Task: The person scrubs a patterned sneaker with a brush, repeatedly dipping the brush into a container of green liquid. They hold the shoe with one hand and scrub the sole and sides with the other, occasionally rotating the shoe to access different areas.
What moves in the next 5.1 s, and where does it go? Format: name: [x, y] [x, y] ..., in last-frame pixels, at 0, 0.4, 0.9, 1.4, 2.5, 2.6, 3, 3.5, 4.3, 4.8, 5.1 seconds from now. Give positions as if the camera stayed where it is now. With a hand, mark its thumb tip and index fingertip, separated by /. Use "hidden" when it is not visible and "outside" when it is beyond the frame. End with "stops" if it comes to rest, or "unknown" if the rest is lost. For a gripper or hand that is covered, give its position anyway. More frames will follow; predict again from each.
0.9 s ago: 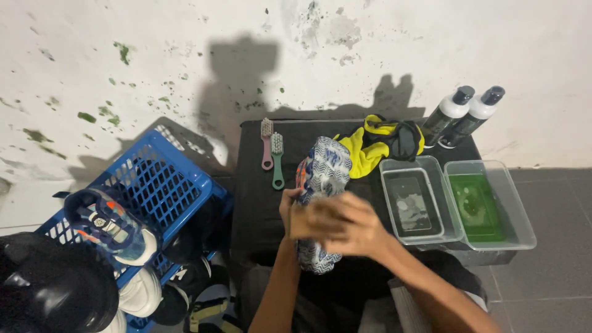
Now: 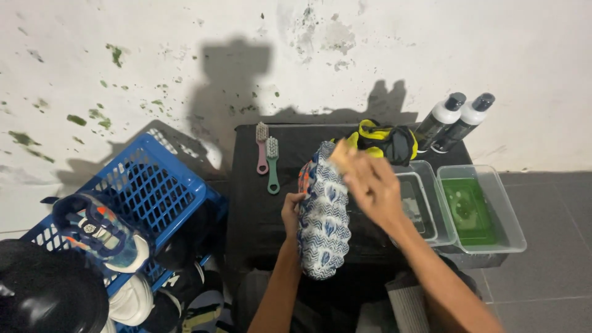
blue patterned sneaker: [324, 210] [325, 212] [315, 206] [311, 202] [320, 209] [319, 208] [321, 210] [320, 207] [325, 212] [322, 215] [321, 217]
wooden scrub brush: [349, 161] [358, 151] [343, 166] [331, 186] [341, 159] [343, 157] [350, 152] [347, 155] [344, 160] [351, 159] [351, 155]
left hand: [306, 190]/[317, 190] [305, 191]/[320, 191] [295, 188]/[306, 186] [297, 178]/[297, 193] [305, 182]/[311, 191] [304, 183]/[309, 190] [304, 183]/[314, 189] [305, 183]/[314, 185] [313, 187]/[322, 190] [323, 191]/[324, 194] [323, 189]/[324, 194]
right hand: [344, 176]/[348, 161] [352, 163]/[358, 146] [336, 183]/[337, 167] [328, 198]/[330, 185] [337, 170]/[341, 153] [337, 168]/[341, 151] [343, 164]/[346, 149] [341, 169]/[345, 152] [339, 171]/[342, 155] [346, 168]/[343, 160] [347, 164]/[346, 159]

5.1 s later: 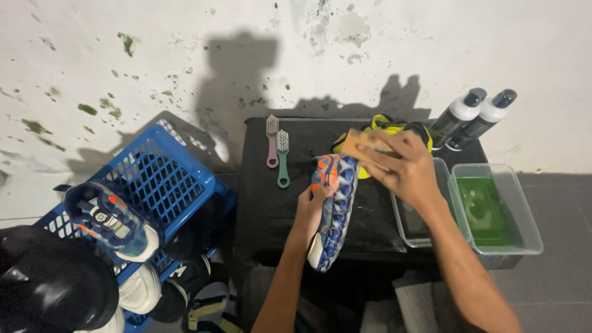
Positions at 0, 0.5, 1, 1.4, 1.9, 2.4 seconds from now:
blue patterned sneaker: [332, 211] [330, 210] [332, 209] [333, 210] [323, 200] [329, 196]
wooden scrub brush: [366, 148] [362, 171] [365, 151] [368, 155] [344, 193] [349, 183]
left hand: [335, 183]/[335, 188] [333, 183]/[333, 186] [336, 184]/[336, 188] [336, 185]/[336, 190] [314, 176]/[319, 186] [323, 172]/[327, 170]
right hand: [362, 158]/[361, 152] [357, 179]/[356, 170] [362, 166]/[357, 158] [365, 164]/[361, 155] [346, 209]/[338, 204] [350, 201]/[353, 197]

